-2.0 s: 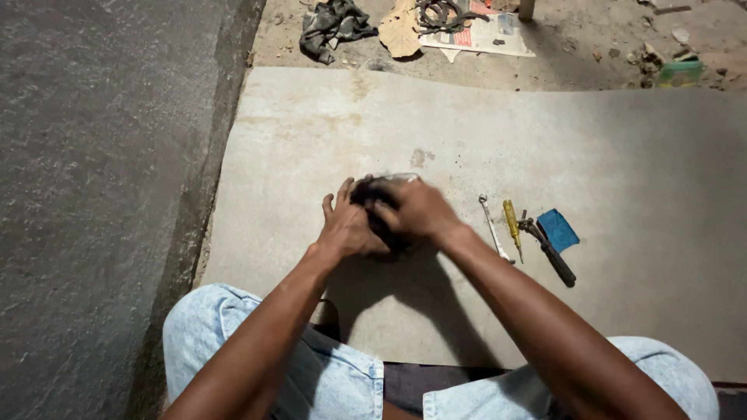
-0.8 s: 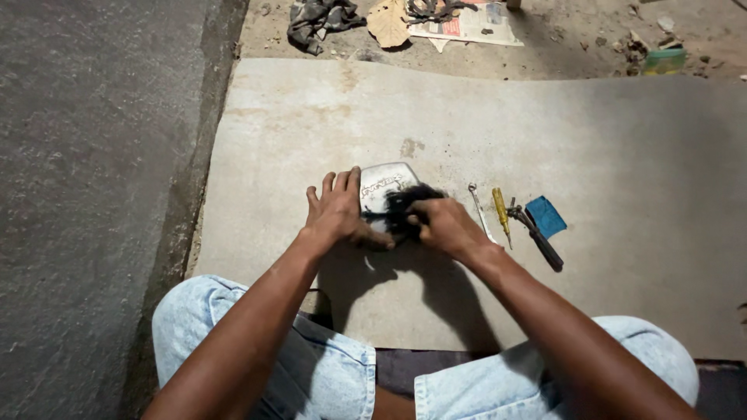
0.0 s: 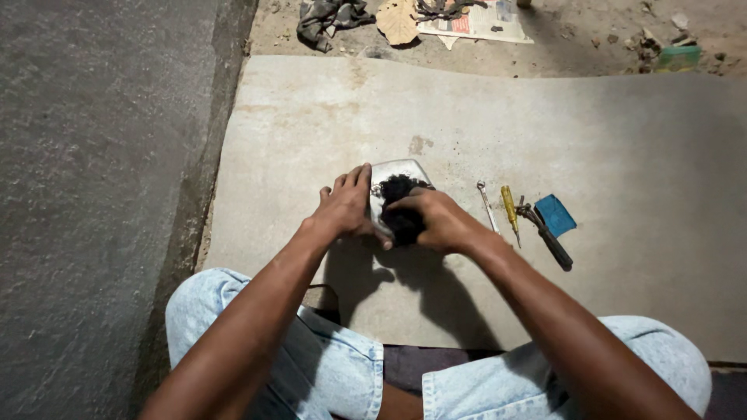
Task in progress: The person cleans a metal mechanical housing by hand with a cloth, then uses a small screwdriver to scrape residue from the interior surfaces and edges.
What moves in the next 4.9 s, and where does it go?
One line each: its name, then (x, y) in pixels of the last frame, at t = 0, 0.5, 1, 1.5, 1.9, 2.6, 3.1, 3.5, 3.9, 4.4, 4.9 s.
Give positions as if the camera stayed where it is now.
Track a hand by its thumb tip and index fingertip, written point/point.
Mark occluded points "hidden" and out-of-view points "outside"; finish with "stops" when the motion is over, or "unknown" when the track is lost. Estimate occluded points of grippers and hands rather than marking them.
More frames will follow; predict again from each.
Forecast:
black cleaning rag: (403, 208) (397, 214) (406, 212) (396, 219) (402, 225) (392, 222) (417, 190) (399, 209) (448, 210) (417, 243) (401, 229)
left hand: (385, 251)/(365, 162) (381, 241)/(364, 162) (384, 244)/(365, 165) (381, 249)/(366, 166) (374, 241)/(363, 161) (383, 244)/(367, 162) (387, 245)/(364, 165) (383, 249)/(365, 164) (394, 249)/(362, 166) (385, 249)/(377, 165) (371, 221)/(381, 162)
right hand: (414, 237)/(392, 202) (409, 244)/(392, 214) (414, 200)/(415, 184) (405, 225)/(387, 201) (407, 248)/(387, 231) (400, 222)/(384, 207) (410, 195)/(397, 176) (413, 227)/(397, 184) (456, 218)/(449, 183) (431, 253)/(417, 230) (410, 239)/(395, 214)

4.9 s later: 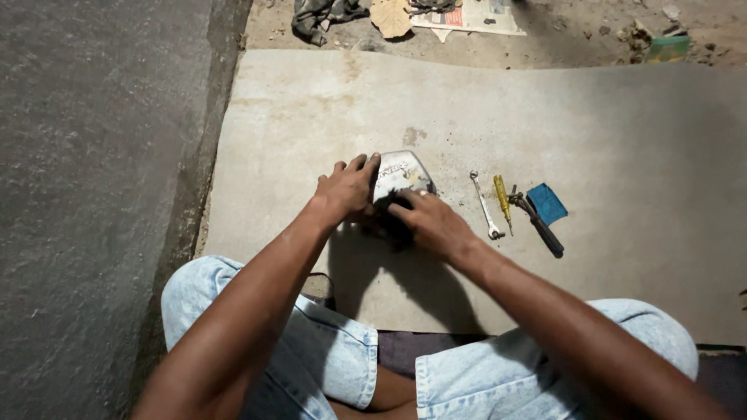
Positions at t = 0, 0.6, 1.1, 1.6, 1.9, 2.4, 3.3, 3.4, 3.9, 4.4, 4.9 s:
silver metal housing: (400, 187) (387, 192) (390, 202) (398, 195) (390, 196) (386, 194) (386, 184) (388, 177) (393, 190) (376, 197) (377, 205)
black cleaning rag: (397, 219) (389, 200) (406, 174) (449, 176) (413, 191) (439, 175) (423, 158) (390, 198) (442, 171) (403, 186) (406, 187)
left hand: (367, 212)/(377, 154) (373, 225)/(378, 157) (401, 233)/(396, 145) (412, 232)/(394, 142) (411, 231)/(397, 137) (384, 190)/(368, 136) (377, 155)/(378, 148) (375, 151)/(378, 144) (390, 175)/(368, 143) (386, 233)/(377, 153) (402, 225)/(393, 146)
right hand: (406, 230)/(391, 205) (411, 195)/(412, 165) (401, 197)/(397, 170) (451, 188)/(440, 172) (433, 193)/(420, 165) (442, 165)/(439, 159) (428, 178)/(429, 154) (413, 209)/(407, 179) (445, 155)/(442, 171) (406, 189)/(405, 173) (409, 185)/(403, 170)

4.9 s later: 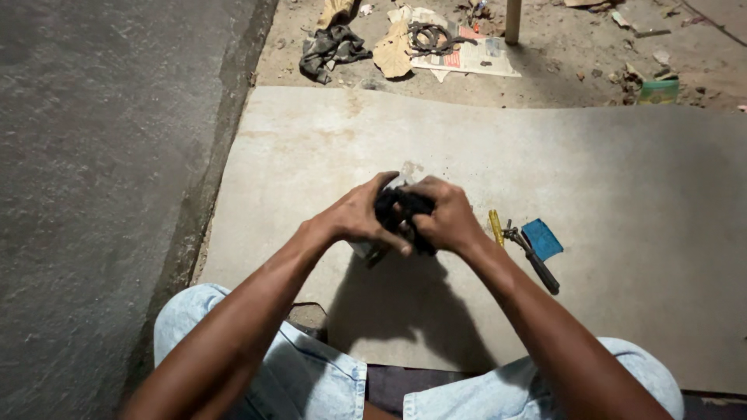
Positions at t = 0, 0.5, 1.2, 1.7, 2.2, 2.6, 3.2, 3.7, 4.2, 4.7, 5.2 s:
silver metal housing: (377, 231) (393, 210) (375, 228) (389, 203) (404, 205) (403, 204) (384, 208) (382, 226) (385, 224) (379, 229) (361, 218)
black cleaning rag: (405, 215) (429, 186) (422, 205) (453, 186) (469, 189) (457, 194) (430, 188) (433, 192) (438, 201) (420, 230) (452, 267)
left hand: (400, 252)/(394, 175) (399, 246)/(397, 174) (398, 252)/(401, 181) (398, 217)/(396, 151) (383, 236)/(391, 177) (386, 243)/(391, 180) (367, 260)/(363, 181) (405, 246)/(393, 176) (389, 257)/(392, 192) (385, 254)/(398, 191) (385, 182)/(364, 172)
right hand: (408, 213)/(403, 198) (438, 201)/(420, 179) (431, 207)/(420, 191) (460, 153)/(456, 178) (462, 196)/(454, 180) (455, 201)/(439, 184) (427, 189)/(430, 162) (444, 193)/(434, 173) (434, 206)/(428, 189) (423, 218)/(413, 201) (490, 219)/(505, 214)

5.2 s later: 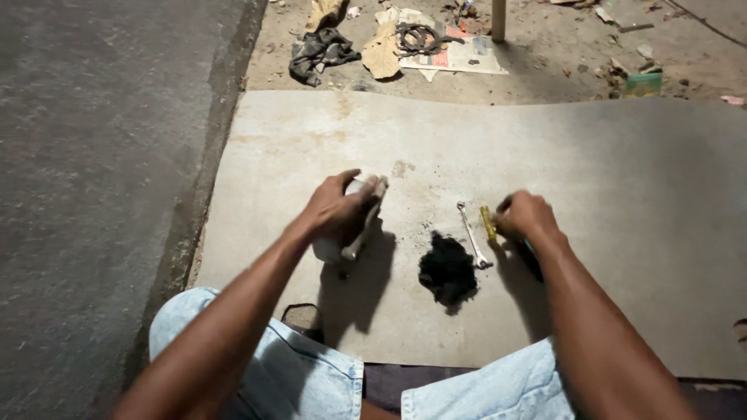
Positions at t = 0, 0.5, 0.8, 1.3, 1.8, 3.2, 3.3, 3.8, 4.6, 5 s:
silver metal housing: (353, 222) (364, 226) (368, 231) stops
small yellow screwdriver: (489, 226) (495, 194) (429, 176) (430, 184) (423, 190) (424, 194) (424, 190) (411, 207) (426, 190) (431, 186)
left hand: (375, 186)/(355, 176) (369, 190)/(375, 179) (374, 179)/(373, 181) (382, 191)/(383, 180) (380, 192)/(380, 179) (378, 193)/(378, 187) stops
right hand: (481, 219)/(496, 214) (488, 196)/(496, 194) (455, 143)/(439, 161) (463, 144)/(455, 153) (463, 148)/(459, 164) (463, 148)/(460, 170) (466, 144)/(463, 166) (458, 156)/(454, 178) (463, 150)/(460, 171) (467, 147)/(464, 170)

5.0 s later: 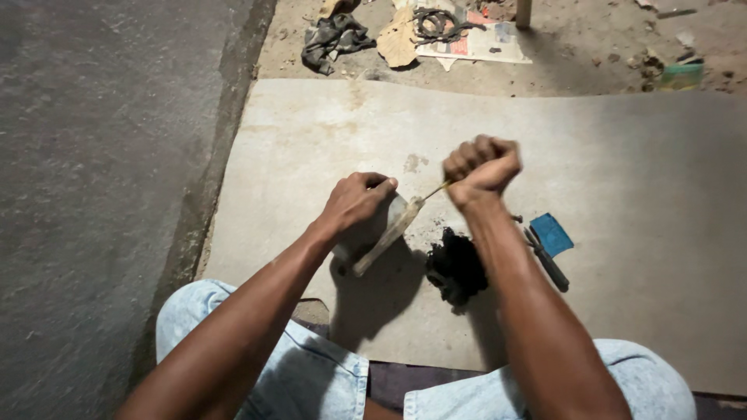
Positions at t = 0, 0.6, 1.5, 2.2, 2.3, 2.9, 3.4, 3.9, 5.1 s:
small yellow screwdriver: (446, 184) (438, 192) (423, 204) (422, 197) (439, 183) (424, 198) (426, 193) (431, 192) hidden
left hand: (392, 184)/(389, 185) (396, 178)/(390, 186) (399, 177)/(390, 186) (396, 177)/(387, 183) (395, 177)/(387, 183) (395, 178)/(383, 175) (395, 180)/(387, 182) (397, 180)/(385, 178) (394, 168)/(385, 175)
right hand: (485, 142)/(481, 166) (482, 147)/(479, 172) (468, 147)/(466, 172) (470, 142)/(467, 168) (478, 139)/(474, 164) (468, 144)/(465, 169) (472, 142)/(468, 167) (476, 142)/(473, 168) (456, 155)/(454, 182)

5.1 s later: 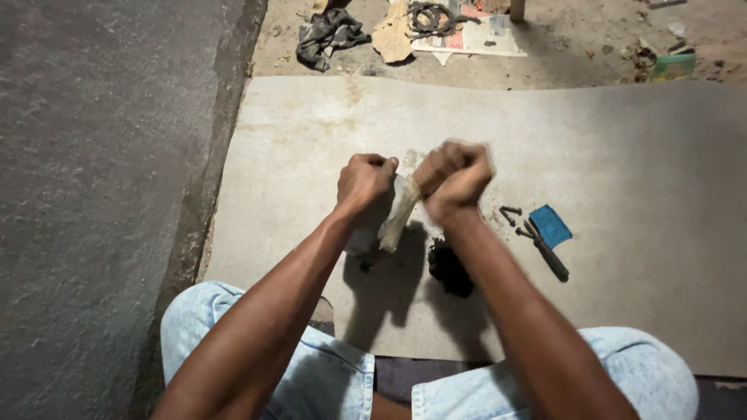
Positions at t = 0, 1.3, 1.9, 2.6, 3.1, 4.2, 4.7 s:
silver metal housing: (385, 216) (392, 205) (390, 202) stops
small yellow screwdriver: hidden (441, 182) (425, 200) (446, 189) (448, 180) (454, 179) (427, 202)
left hand: (396, 160)/(386, 168) (340, 125)/(363, 146) (331, 117)/(359, 143) (339, 119)/(369, 150) (349, 121)/(375, 155) (344, 117)/(368, 153) (343, 115)/(369, 152)
right hand: (459, 146)/(457, 173) (479, 126)/(477, 144) (472, 140)/(472, 160) (487, 142)/(484, 160) (488, 132)/(486, 155) (492, 132)/(483, 158) (462, 149)/(461, 171)

